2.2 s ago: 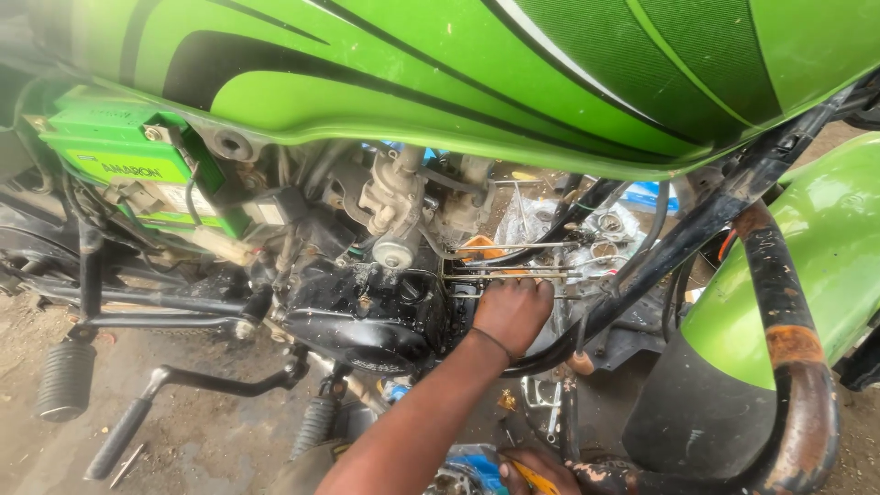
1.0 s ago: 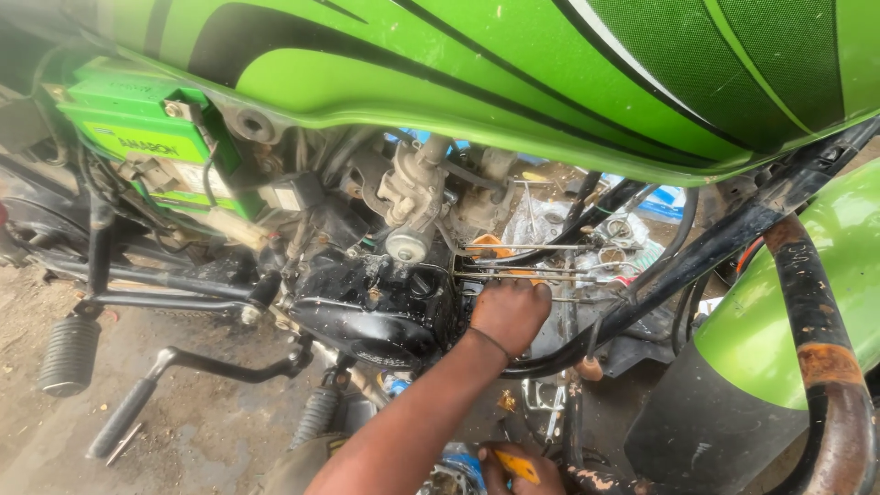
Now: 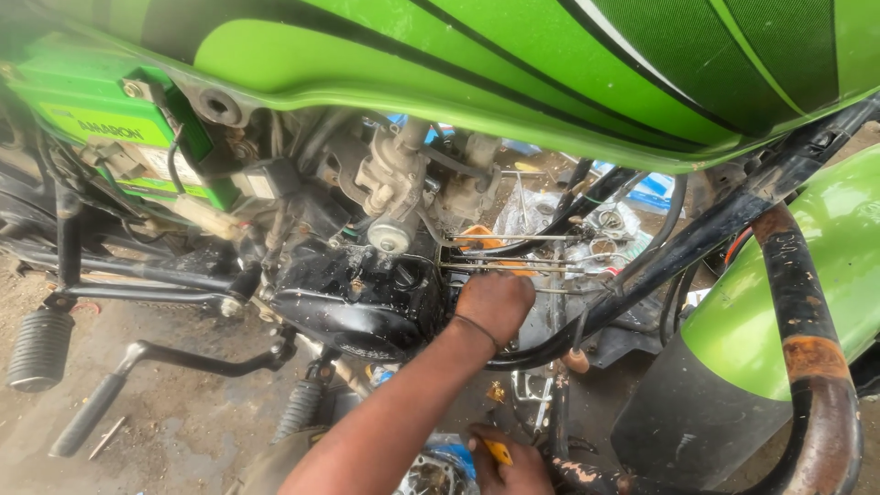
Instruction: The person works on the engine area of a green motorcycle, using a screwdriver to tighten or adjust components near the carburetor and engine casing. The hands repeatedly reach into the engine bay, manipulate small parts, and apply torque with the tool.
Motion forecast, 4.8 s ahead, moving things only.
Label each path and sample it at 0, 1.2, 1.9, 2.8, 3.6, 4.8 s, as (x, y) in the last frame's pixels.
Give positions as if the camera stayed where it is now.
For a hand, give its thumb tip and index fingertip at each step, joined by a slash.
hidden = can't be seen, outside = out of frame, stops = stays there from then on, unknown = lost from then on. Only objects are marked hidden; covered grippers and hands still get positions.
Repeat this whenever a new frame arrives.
right hand: (475, 442)/(472, 429) (479, 437)/(475, 418) (476, 435)/(474, 426) (478, 435)/(472, 425) (478, 438)/(472, 427) (540, 470)/(535, 442)

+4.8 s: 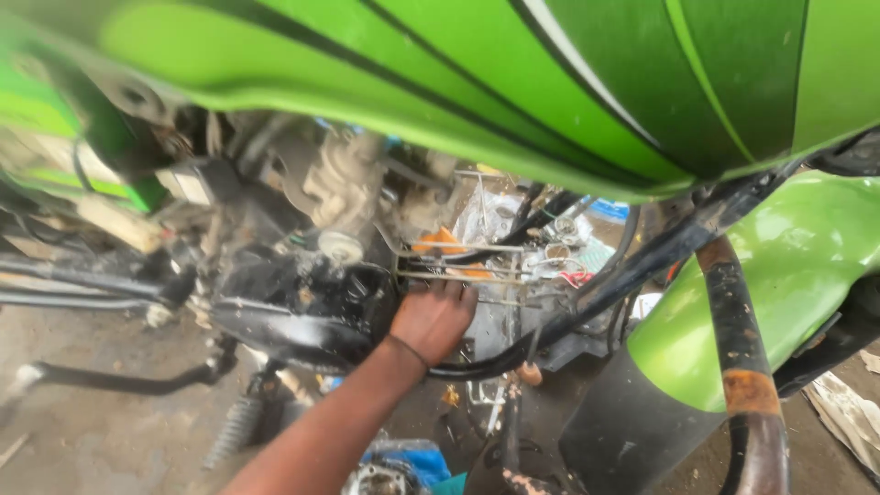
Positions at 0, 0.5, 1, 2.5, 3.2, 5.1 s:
yellow-orange scraper blade: hidden (551, 288) hidden (522, 326) (523, 328) hidden
long metal engine stud: (478, 300) (489, 303) (494, 309) (489, 307) (490, 306) outside
left hand: (456, 311)/(460, 299) (467, 316)/(471, 303) (467, 319)/(466, 311) (469, 318)/(471, 314) (471, 315)/(474, 309) outside
right hand: (494, 486)/(489, 457) (530, 297)/(536, 299) (529, 310)/(528, 302) (543, 333)/(533, 298) (544, 340)/(534, 304) unknown

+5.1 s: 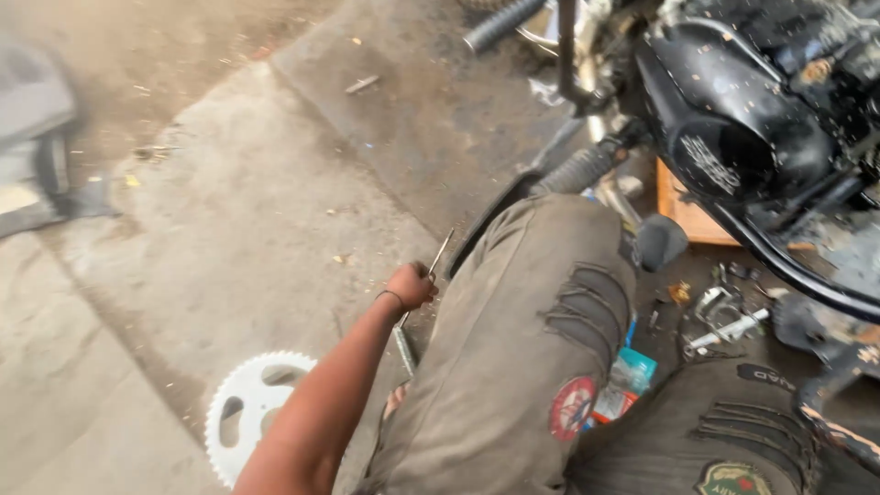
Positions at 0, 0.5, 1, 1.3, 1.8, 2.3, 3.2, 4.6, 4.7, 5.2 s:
long metal engine stud: (428, 275) (402, 283) (550, 265) hidden hidden hidden hidden hidden hidden hidden
left hand: (431, 278)/(433, 281) (382, 352)/(389, 349) (514, 281)/(523, 267) (452, 225)/(458, 215) outside outside (867, 169)/(876, 180) outside outside outside

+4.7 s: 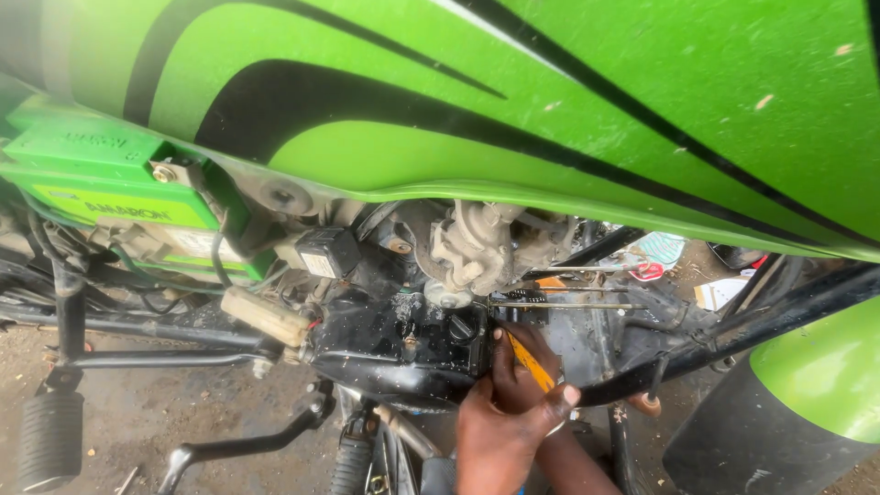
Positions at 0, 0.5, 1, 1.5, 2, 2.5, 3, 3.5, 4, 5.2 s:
yellow-orange scraper blade: (527, 359) (525, 351) (515, 368) (519, 365) (523, 362) (565, 420) (566, 406) hidden hidden (501, 381)
left hand: (570, 390)/(524, 366) (565, 383)/(528, 371) (555, 412)/(519, 377) (523, 386)/(512, 378) (556, 398)/(530, 408) (557, 413)/(544, 411) (571, 420)/(572, 408) (537, 414)/(555, 432) (495, 379)/(498, 395) (499, 387)/(509, 406)
right hand: (501, 338)/(497, 325) (505, 335)/(503, 333) (503, 353)/(501, 339) (494, 340)/(492, 336) (517, 350)/(522, 329) (554, 379)/(536, 372) (591, 439)/(582, 395) (564, 393)/(549, 361) (495, 355)/(491, 340) (505, 332)/(498, 348)

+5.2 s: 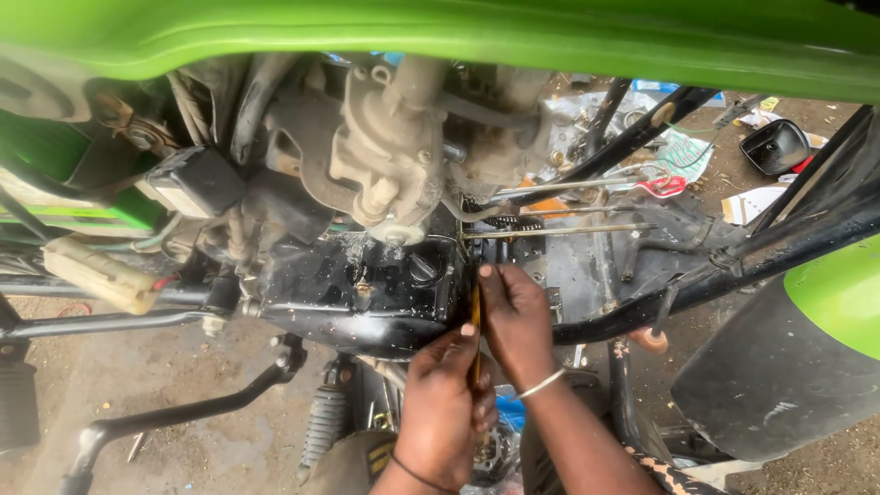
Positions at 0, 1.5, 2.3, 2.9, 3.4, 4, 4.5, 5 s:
yellow-orange scraper blade: (476, 327) (520, 257) (493, 259) (491, 261) (493, 251) (448, 258) (494, 250) (476, 268)
left hand: (468, 335)/(479, 357) (376, 303)/(365, 278) (385, 294)/(375, 274) (393, 322)/(376, 294) (397, 308)/(376, 278) (406, 322)/(389, 280) (415, 330)/(387, 272) (414, 331)/(388, 270)
right hand: (483, 272)/(477, 290) (507, 225)/(521, 190) (554, 233)/(490, 259) (534, 227)/(489, 253) (553, 224)/(496, 242) (472, 248)/(458, 247) (572, 210)/(534, 237) (547, 214)/(510, 251)

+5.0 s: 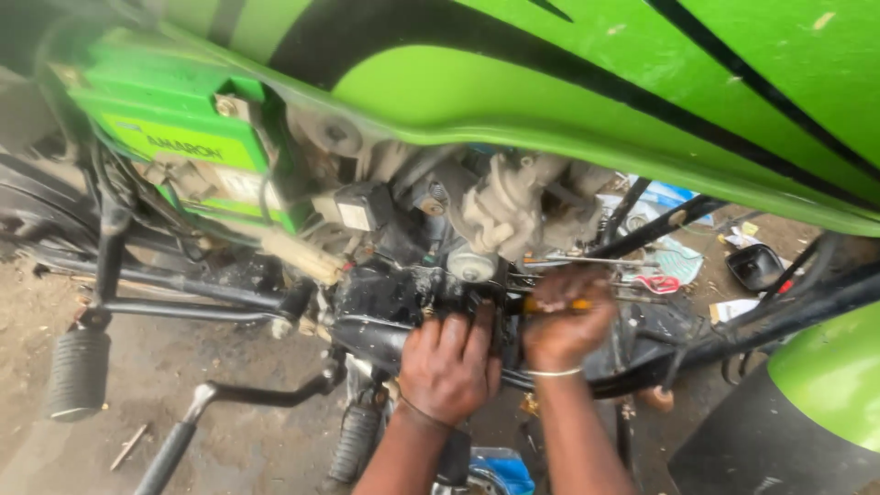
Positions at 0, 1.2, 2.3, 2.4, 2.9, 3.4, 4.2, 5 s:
yellow-orange scraper blade: (550, 305) (545, 299) (551, 293) (563, 306) (567, 301) (549, 302) hidden (550, 302)
right hand: (613, 272)/(579, 296) (599, 270)/(572, 290) (609, 280)/(588, 297) (594, 286)/(581, 304) (632, 287)/(600, 304) (580, 278)/(556, 301) (592, 285)/(566, 307) (593, 283)/(565, 304)

